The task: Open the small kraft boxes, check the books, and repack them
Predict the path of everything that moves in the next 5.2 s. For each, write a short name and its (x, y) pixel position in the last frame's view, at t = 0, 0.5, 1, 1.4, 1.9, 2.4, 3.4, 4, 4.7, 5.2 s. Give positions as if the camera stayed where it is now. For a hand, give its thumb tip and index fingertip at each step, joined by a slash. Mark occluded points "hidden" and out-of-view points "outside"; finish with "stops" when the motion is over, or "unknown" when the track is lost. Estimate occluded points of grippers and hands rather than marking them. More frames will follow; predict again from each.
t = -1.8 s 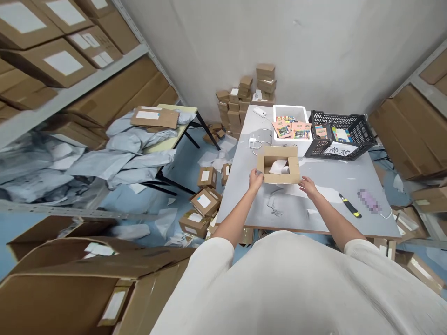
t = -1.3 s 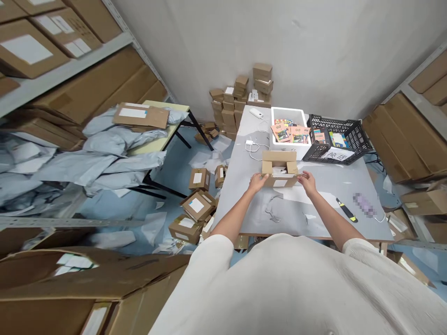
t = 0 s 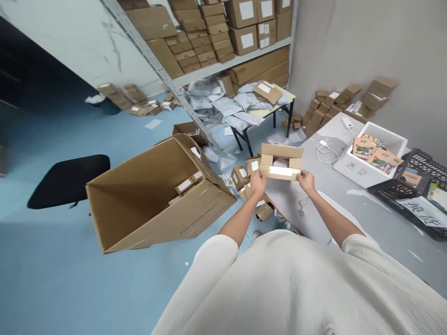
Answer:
long taped kraft box with white label: (184, 186) (184, 186) (184, 186) (184, 186) (184, 186) (184, 186) (184, 186) (193, 194) (186, 201) (162, 190)
left hand: (263, 174)/(261, 168) (236, 180)/(233, 172) (222, 190)/(221, 183) (205, 204)/(204, 197) (157, 215)/(159, 207) (136, 215)/(138, 208) (173, 206)/(175, 203) (194, 199)/(190, 196) (182, 209)/(181, 202) (148, 202)/(149, 192)
right hand: (297, 174)/(296, 174) (268, 175)/(269, 169) (248, 179)/(247, 177) (227, 187)/(226, 186) (184, 196)/(186, 195) (170, 191)/(171, 189) (193, 193)/(194, 188) (200, 196)/(198, 190) (195, 201)/(191, 197) (170, 191)/(165, 183)

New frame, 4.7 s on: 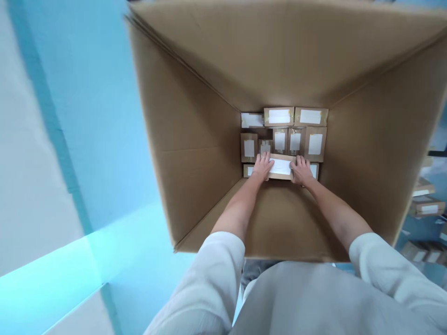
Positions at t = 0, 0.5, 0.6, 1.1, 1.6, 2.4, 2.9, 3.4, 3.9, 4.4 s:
long taped kraft box with white label: (281, 167) (299, 180) (309, 189) outside outside outside outside outside stops
left hand: (273, 179)/(276, 164) (275, 209)/(289, 186) (276, 223)/(299, 198) unknown
right hand: (292, 181)/(290, 166) (318, 211)/(321, 185) (331, 231)/(338, 201) outside outside outside outside outside (391, 268)/(383, 240) (342, 172)/(343, 165)

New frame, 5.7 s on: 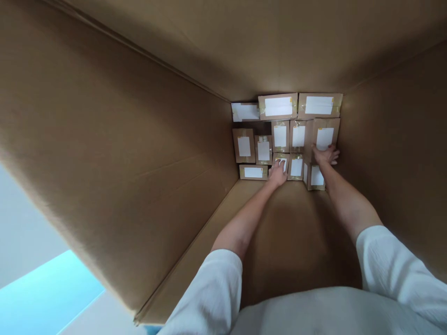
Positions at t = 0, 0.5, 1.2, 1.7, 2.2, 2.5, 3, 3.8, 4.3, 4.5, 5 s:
wide kraft box with white label: (323, 139) (322, 139) (310, 139) (297, 153) outside hidden outside outside outside stops
left hand: (285, 172)/(285, 161) (284, 175)/(285, 166) (283, 177)/(284, 166) (274, 188)/(272, 151) unknown
right hand: (312, 147)/(328, 147) (306, 150)/(334, 143) (297, 154)/(323, 141) (291, 193)/(318, 159) unknown

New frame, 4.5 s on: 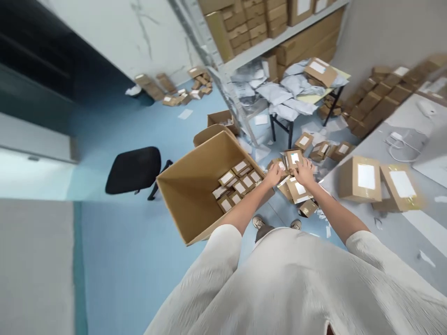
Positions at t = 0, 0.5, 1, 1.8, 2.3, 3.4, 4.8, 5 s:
small taped kraft box with white label: (260, 189) (260, 189) (260, 189) (260, 186) (260, 186) (224, 165) (347, 172) (352, 171)
left hand: (282, 168)/(281, 162) (223, 187)/(222, 181) (222, 197)/(222, 193) (240, 198)/(240, 195) (241, 201)/(241, 199) (217, 176)/(218, 170) (339, 176)/(342, 169) (346, 174)/(347, 167)
right hand: (294, 169)/(295, 163) (241, 178)/(240, 173) (239, 180)/(239, 177) (254, 189)/(258, 183) (255, 190)/(259, 183) (219, 172)/(227, 161) (352, 178)/(353, 175) (365, 182)/(366, 180)

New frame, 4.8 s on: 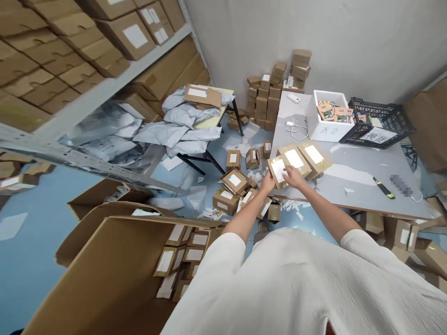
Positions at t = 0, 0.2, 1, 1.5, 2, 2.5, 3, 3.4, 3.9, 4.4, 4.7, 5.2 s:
long taped kraft box with white label: (314, 157) (314, 157) (314, 157) (314, 157) (314, 157) (314, 157) (314, 157) (314, 157) (314, 157) (343, 155) (346, 152) (351, 153)
wide kraft box with white label: (294, 161) (294, 161) (322, 153) (322, 155) (322, 155) (322, 155) (320, 153) (309, 155) (302, 157) stops
small taped kraft box with white label: (279, 170) (282, 166) (305, 159) (288, 159) (281, 158) stops
left hand: (275, 178)/(274, 171) (279, 172)/(276, 166) (302, 160)/(300, 154) (286, 162)/(282, 158) (274, 171)/(276, 161) (296, 166)/(296, 158) (317, 169)/(317, 161) (291, 168)/(290, 160) (285, 169)/(288, 161) (315, 167)/(319, 161) (336, 169)/(338, 163) (345, 171)/(345, 163)
right hand: (284, 175)/(283, 171) (293, 171)/(293, 168) (317, 165)/(317, 161) (299, 170)/(297, 164) (285, 172)/(285, 166) (308, 163)/(304, 159) (324, 163)/(324, 158) (306, 163)/(306, 155) (299, 169)/(297, 165) (325, 166)/(325, 160) (343, 169)/(345, 160) (350, 168)/(350, 161)

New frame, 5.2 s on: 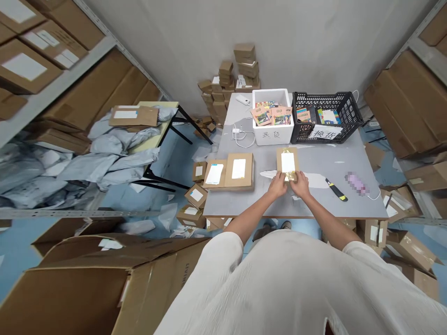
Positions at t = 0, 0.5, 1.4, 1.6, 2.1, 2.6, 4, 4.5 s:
long taped kraft box with white label: (288, 163) (264, 167) (275, 166) (285, 164) (284, 164) (291, 169) (307, 179) (310, 173)
left hand: (285, 184)/(286, 173) (252, 177)/(253, 170) (268, 183)/(268, 171) (273, 180)/(276, 169) (279, 178)/(273, 169) (281, 181)/(275, 168) (293, 177)/(287, 165) (294, 170)/(286, 165)
right hand: (291, 179)/(294, 169) (266, 179)/(266, 175) (286, 166)/(288, 157) (293, 161)/(296, 150) (294, 159)/(296, 153) (303, 168)/(307, 163) (320, 174)/(321, 170) (327, 170)/(327, 171)

